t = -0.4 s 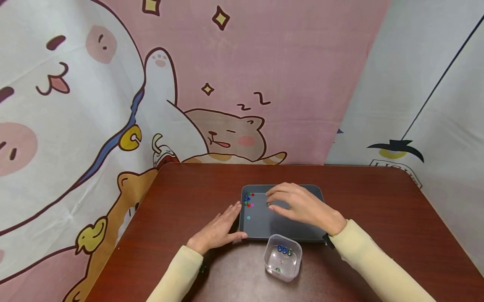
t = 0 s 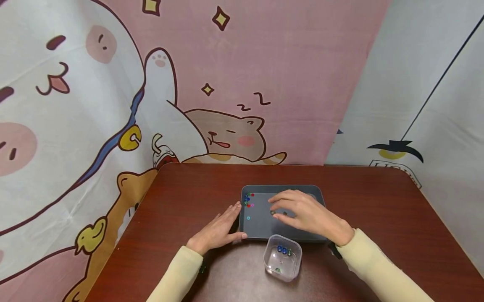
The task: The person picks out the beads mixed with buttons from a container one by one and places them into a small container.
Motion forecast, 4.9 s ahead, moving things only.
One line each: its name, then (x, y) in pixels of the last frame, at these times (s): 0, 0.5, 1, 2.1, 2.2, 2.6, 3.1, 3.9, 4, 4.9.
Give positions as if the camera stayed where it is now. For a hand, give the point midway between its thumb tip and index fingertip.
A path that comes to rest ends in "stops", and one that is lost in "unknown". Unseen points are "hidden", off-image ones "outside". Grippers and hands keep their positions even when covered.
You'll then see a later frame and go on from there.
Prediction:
amber glass bead: (272, 212) (276, 230) (279, 240) (280, 253) (269, 250) stops
right hand: (278, 215) (283, 232) (286, 242) (287, 253) (287, 248) (282, 222) (267, 200) (255, 198) (255, 199) (252, 201)

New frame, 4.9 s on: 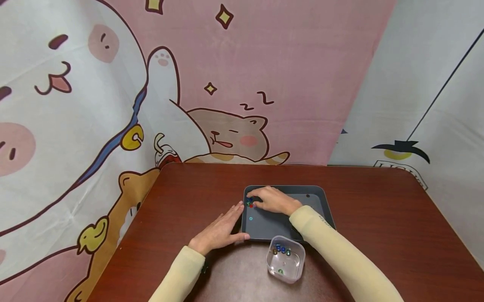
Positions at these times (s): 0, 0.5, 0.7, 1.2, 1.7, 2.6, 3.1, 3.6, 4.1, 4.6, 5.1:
dark blue glass bead: (250, 200) (250, 200) (250, 200) (251, 201) (252, 200) (259, 195) (270, 192) (279, 205) (285, 223) (286, 240) (288, 250)
right hand: (255, 201) (254, 201) (255, 201) (256, 202) (256, 203) (266, 195) (274, 195) (284, 207) (289, 225) (290, 242) (291, 248)

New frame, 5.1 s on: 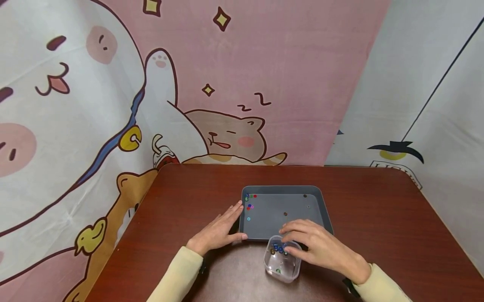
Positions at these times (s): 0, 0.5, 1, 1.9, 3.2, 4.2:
right hand: (288, 248) (288, 228) (271, 200) (256, 196) stops

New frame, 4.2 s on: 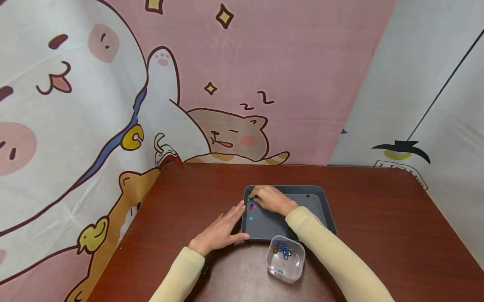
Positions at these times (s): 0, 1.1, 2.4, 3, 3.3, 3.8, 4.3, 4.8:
light blue glass bead: (252, 199) (265, 194) (284, 234) (286, 255) (287, 257) (295, 257) stops
right hand: (257, 199) (270, 194) (288, 237) (291, 256) (290, 259) (289, 251) (284, 225) (271, 208)

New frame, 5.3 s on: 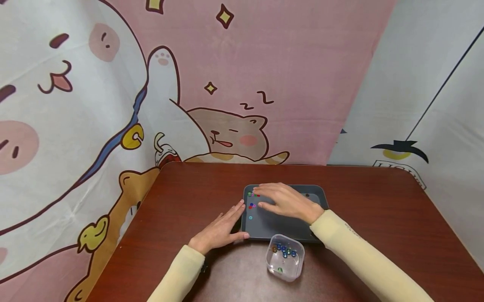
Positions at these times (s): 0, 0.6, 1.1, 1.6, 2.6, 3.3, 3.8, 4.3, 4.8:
green glass bead: (250, 195) (250, 195) (250, 195) (250, 195) (253, 200) (261, 194) (272, 194) (280, 205) (282, 222)
right hand: (261, 200) (256, 198) (256, 198) (256, 199) (257, 202) (267, 195) (276, 197) (284, 209) (287, 225)

